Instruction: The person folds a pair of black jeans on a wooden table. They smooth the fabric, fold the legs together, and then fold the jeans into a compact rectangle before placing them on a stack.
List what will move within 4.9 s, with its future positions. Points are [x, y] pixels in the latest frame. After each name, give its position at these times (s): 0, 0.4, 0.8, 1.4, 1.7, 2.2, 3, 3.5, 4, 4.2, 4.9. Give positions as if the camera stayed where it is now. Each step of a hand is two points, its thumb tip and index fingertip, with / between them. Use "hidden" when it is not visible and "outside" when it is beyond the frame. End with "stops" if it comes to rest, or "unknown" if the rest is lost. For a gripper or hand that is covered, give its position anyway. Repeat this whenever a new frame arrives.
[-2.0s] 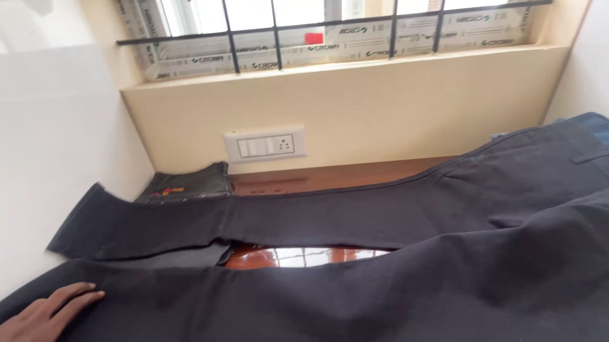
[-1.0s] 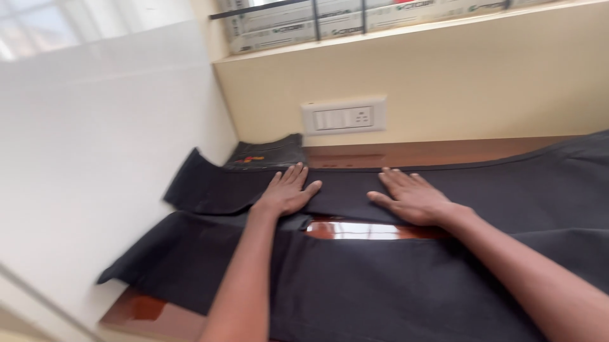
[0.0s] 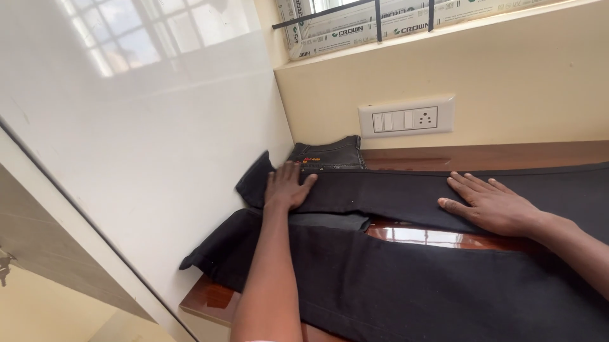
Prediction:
plain black jeans: [466, 266] [511, 261] [571, 262] [572, 270] [560, 228] [501, 252] [500, 252] [524, 248] [545, 247] stops
left hand: [316, 177]/[298, 162] [364, 178]/[345, 156] [393, 201]/[378, 176] [478, 236]/[465, 194] [513, 283]/[489, 236] [364, 267]/[351, 228] [300, 248]/[282, 216] [310, 240]/[290, 209] [408, 281]/[406, 238] [334, 261]/[330, 221] [319, 254]/[311, 217]
right hand: [447, 206]/[454, 178] [430, 202]/[440, 178] [584, 198]/[593, 173] [579, 215]/[587, 181] [523, 291]/[535, 242] [567, 319]/[526, 285] [564, 319]/[547, 264] [538, 300]/[546, 238] [531, 317]/[537, 253] [590, 318]/[593, 252] outside

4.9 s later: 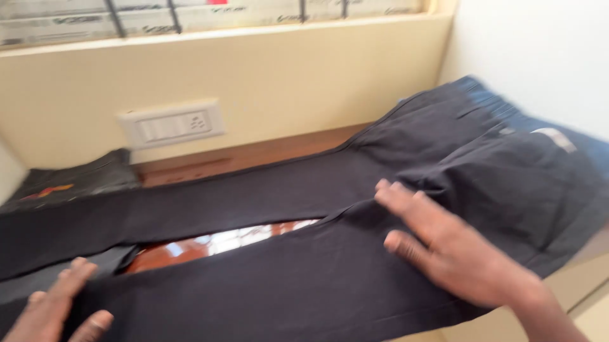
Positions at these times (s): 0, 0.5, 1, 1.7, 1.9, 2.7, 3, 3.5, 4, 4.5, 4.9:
plain black jeans: [328, 223] [352, 215] [333, 205] [334, 213] [320, 222] [295, 244] [302, 242] [304, 245] [313, 239] [323, 236] [321, 229]
left hand: [106, 315]/[83, 268] [138, 267]/[140, 247] [145, 278]/[146, 256] [347, 270]/[329, 226] [318, 281]/[299, 235] outside outside outside [243, 307]/[225, 253] [274, 202]/[262, 176] [269, 187]/[253, 165]
right hand: [396, 238]/[385, 191] [507, 100]/[531, 87] [515, 61]/[539, 57] [352, 264]/[353, 217] [357, 265]/[352, 214] [365, 263]/[361, 217] [366, 265]/[360, 217] [368, 270]/[362, 222] [314, 312]/[306, 249] [294, 183]/[294, 152] [293, 182]/[301, 161]

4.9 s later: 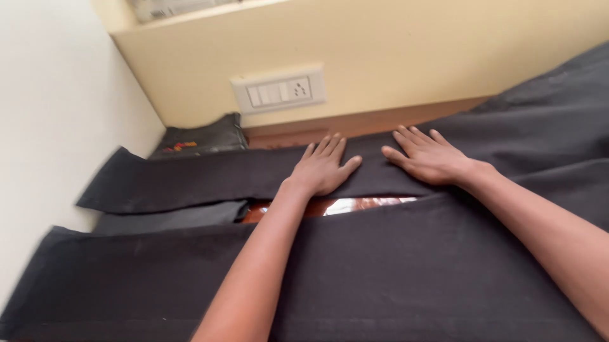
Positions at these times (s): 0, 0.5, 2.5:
plain black jeans: [409, 209] [376, 222] [417, 203]
left hand: [358, 157]/[342, 133] [224, 161]/[203, 144] [109, 308]/[122, 297]
right hand: [385, 153]/[395, 131] [387, 159]/[396, 131] outside

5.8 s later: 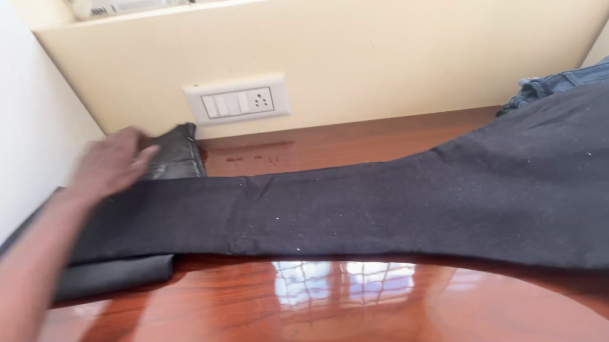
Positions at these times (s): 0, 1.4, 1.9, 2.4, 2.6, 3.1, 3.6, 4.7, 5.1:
plain black jeans: hidden [341, 202] [340, 201] [340, 198] [339, 200] [334, 199] [340, 196] [386, 193] [371, 195]
left hand: [156, 152]/[143, 140] [155, 181]/[156, 170] [154, 187]/[153, 181] [138, 173]/[137, 174] [140, 172]/[140, 166] [247, 200]/[237, 170] [160, 179]/[126, 161] [88, 192]/[58, 211] [81, 197]/[52, 218]

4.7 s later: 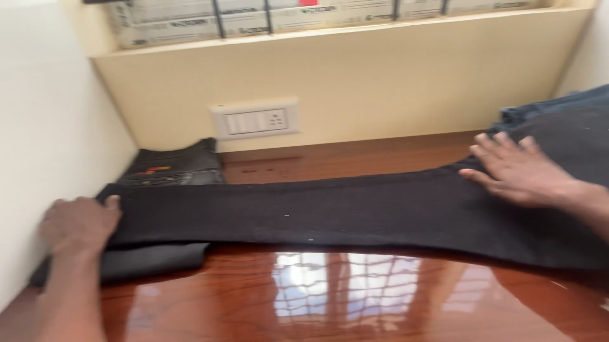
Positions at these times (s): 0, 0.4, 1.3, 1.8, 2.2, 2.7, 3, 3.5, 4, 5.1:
plain black jeans: [390, 209] [379, 210] [411, 217] [482, 217] [480, 218] [441, 197] [380, 201] [379, 208] [375, 208] [324, 211]
left hand: [114, 200]/[84, 217] [109, 204]/[80, 224] [302, 50]/[267, 22] [304, 161]/[289, 149] [302, 185]/[260, 172] [271, 174]/[240, 156] [197, 191]/[156, 167] [254, 191]/[233, 163] [248, 192]/[233, 175] [100, 128]/[33, 130]
right hand: [470, 181]/[475, 146] [263, 225]/[275, 196] [420, 129]/[392, 142] [408, 181]/[424, 156] [418, 187]/[437, 156] [380, 180]/[391, 155] [313, 190]/[330, 161] [303, 186]/[313, 172] [265, 206]/[286, 177] [253, 204]/[270, 185]

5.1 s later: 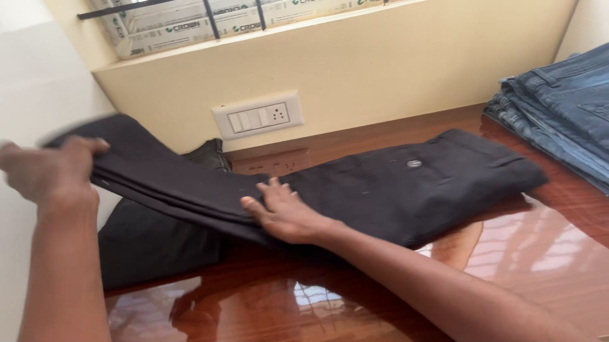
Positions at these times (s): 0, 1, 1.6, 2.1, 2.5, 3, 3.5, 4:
plain black jeans: [319, 199] [381, 192] [380, 196] [377, 199] [372, 191] [363, 198] [357, 200] [360, 195]
left hand: [99, 143]/[38, 151] [343, 170]/[325, 154] [361, 193]/[352, 164] [338, 183]/[318, 165] [377, 205]/[357, 177] [387, 261]/[353, 205] [251, 260]/[287, 234] [275, 217]/[285, 207]
right hand: [247, 199]/[264, 180] [424, 135]/[425, 121] [358, 185]/[363, 158] [423, 166]/[427, 142] [374, 192]/[371, 167] [430, 207]/[416, 171] [464, 197]/[426, 164] [459, 177]/[450, 147]

